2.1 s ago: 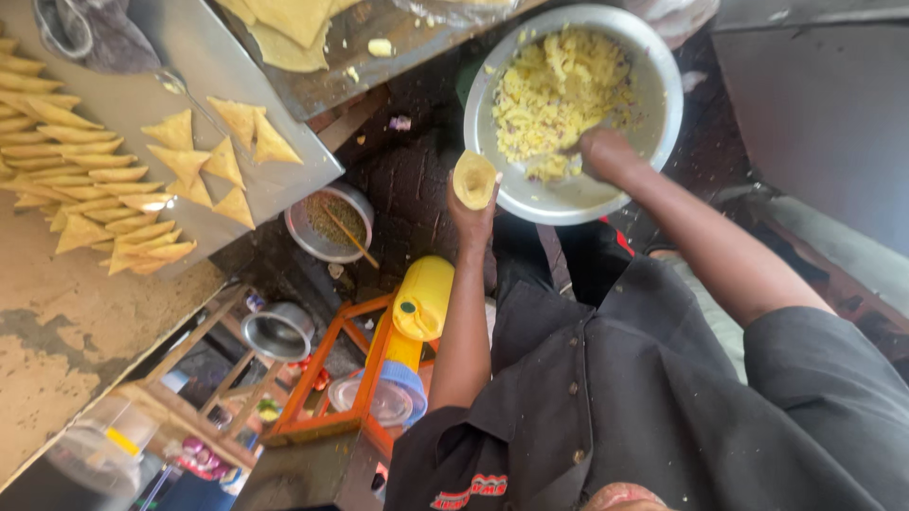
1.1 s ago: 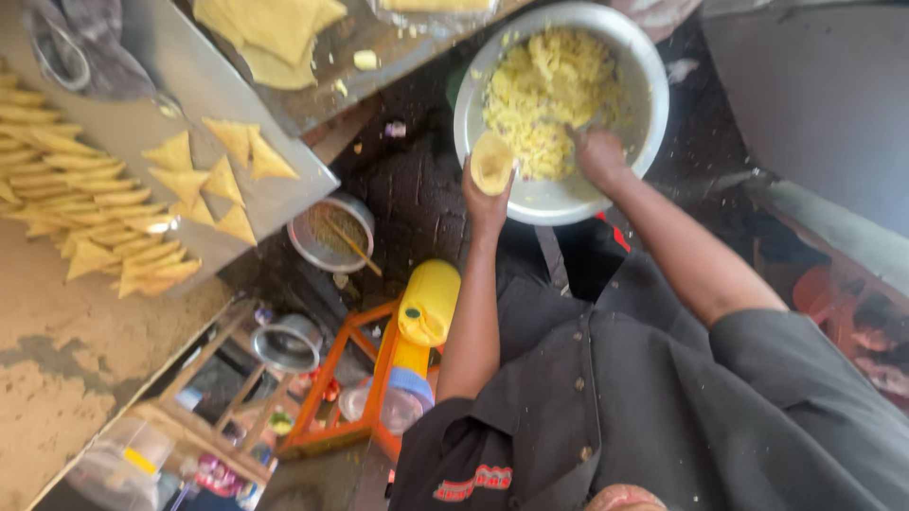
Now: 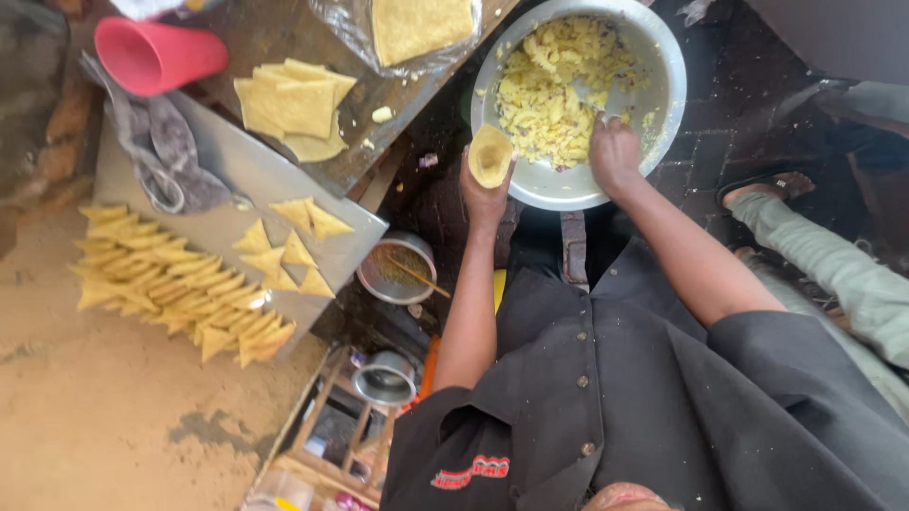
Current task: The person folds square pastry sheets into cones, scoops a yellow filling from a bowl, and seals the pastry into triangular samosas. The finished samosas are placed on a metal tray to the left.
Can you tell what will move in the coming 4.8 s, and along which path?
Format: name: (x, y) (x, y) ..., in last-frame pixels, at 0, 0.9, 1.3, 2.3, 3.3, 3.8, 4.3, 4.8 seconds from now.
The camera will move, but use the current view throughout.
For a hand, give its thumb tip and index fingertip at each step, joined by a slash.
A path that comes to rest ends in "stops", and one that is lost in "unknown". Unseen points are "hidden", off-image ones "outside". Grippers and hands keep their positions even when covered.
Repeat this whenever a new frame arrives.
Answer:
pastry cone (samosa): (490, 156) (503, 164) (515, 160) (517, 171) (516, 165) (510, 175) (484, 170) (493, 189)
metal spoon: (602, 106) (573, 71) (576, 69) (577, 90) (604, 86) (601, 99) (605, 91) (581, 102)
left hand: (514, 162)/(490, 147) (527, 166)/(501, 153) (542, 161)/(514, 154) (548, 163)/(520, 162) (540, 150)/(507, 148) (532, 160)/(501, 157) (516, 160)/(486, 161) (525, 172)/(493, 173)
right hand: (607, 128)/(608, 103) (607, 107)/(578, 76) (609, 104)/(578, 76) (613, 112)/(577, 90) (624, 114)/(601, 79) (628, 103)/(599, 80) (638, 102)/(615, 96) (613, 112)/(587, 105)

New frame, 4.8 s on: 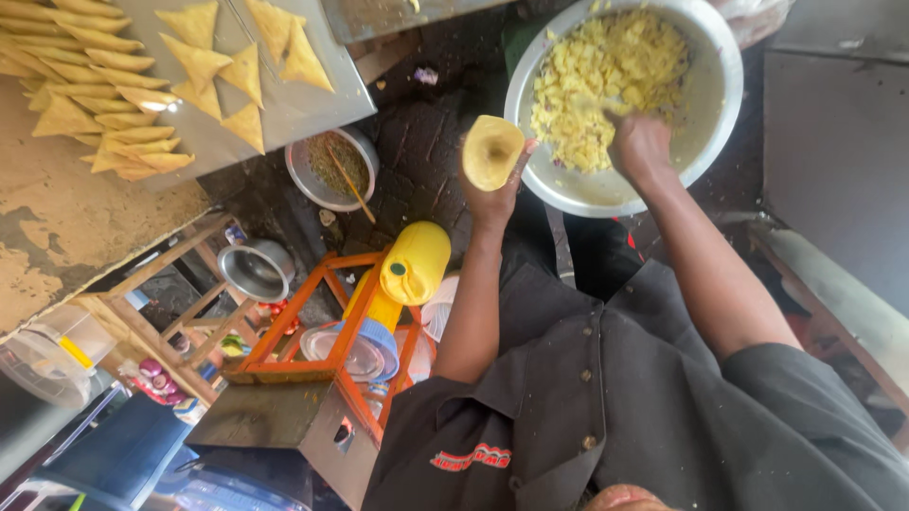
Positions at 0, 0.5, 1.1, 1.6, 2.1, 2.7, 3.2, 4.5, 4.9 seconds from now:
pastry cone (samosa): (493, 152) (442, 196) (439, 193) (453, 187) (452, 191) (437, 191) (435, 194) (535, 152) (597, 121)
metal spoon: (602, 108) (590, 79) (605, 81) (609, 42) (579, 91) (578, 120) (572, 109) (621, 134) (638, 138)
left hand: (533, 150)/(501, 135) (509, 165)/(451, 147) (508, 165)/(458, 146) (519, 157)/(474, 139) (519, 162)/(473, 140) (501, 168)/(463, 156) (500, 165)/(458, 155) (552, 164)/(535, 132) (619, 143)/(604, 99)
right hand: (625, 133)/(605, 113) (617, 104)/(596, 69) (636, 91)/(611, 54) (617, 92)/(612, 52) (608, 107)/(585, 74) (602, 148)/(580, 109) (602, 150)/(581, 109) (646, 178)/(630, 142) (670, 187)/(643, 148)

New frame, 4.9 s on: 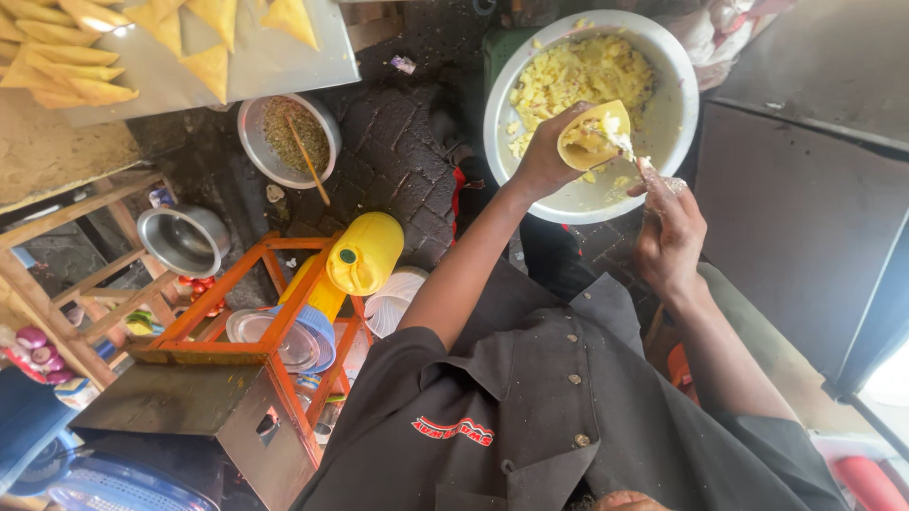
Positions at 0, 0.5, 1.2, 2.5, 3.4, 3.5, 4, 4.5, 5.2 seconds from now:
pastry cone (samosa): (594, 136) (592, 141) (494, 139) (483, 153) (593, 147) (596, 170) (582, 136) (579, 134) (618, 113)
metal spoon: (632, 156) (620, 171) (586, 145) (570, 180) (627, 178) (618, 174) (611, 161) (596, 171) hidden
left hand: (610, 160)/(603, 116) (602, 156)/(607, 117) (508, 145)/(499, 113) (500, 161)/(488, 132) (606, 160)/(614, 124) (610, 175)/(621, 141) (602, 156)/(590, 109) (595, 143)/(595, 97) (627, 149)/(628, 103)
right hand: (651, 206)/(637, 166) (676, 227)/(649, 190) (625, 174)/(601, 155) (606, 205)/(584, 187) (663, 211)/(645, 182) (664, 200)/(646, 174) (649, 205)/(630, 176) (646, 222)/(625, 188) (666, 130)/(658, 89)

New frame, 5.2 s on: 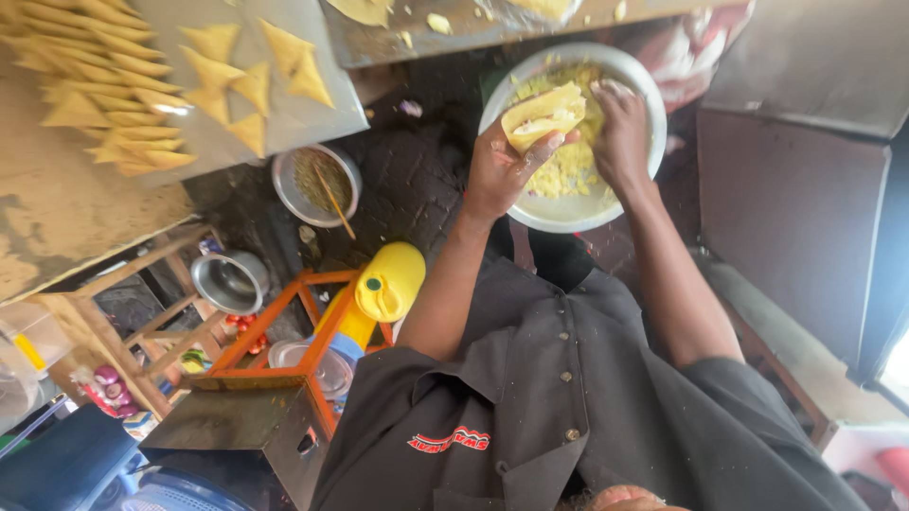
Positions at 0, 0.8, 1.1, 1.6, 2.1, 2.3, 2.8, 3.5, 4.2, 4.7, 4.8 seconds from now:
pastry cone (samosa): (543, 118) (583, 256) (533, 273) (501, 308) (493, 283) (485, 284) (464, 256) (358, 66) (298, 66) (339, 15) (380, 12)
left hand: (554, 146)/(551, 109) (587, 282)/(574, 230) (562, 282)/(549, 231) (527, 308)/(543, 270) (496, 266)/(506, 240) (484, 274)/(498, 243) (456, 263)/(467, 218) (367, 71)/(374, 26) (303, 63)/(307, 31) (353, 35)/outside (390, 46)/outside
right hand: (609, 131)/(594, 97) (569, 315)/(564, 303) (532, 303)/(531, 276) (483, 312)/(470, 281) (525, 328)/(525, 323) (513, 304)/(518, 293) (505, 266)/(511, 250) (406, 77)/(416, 32) unknown

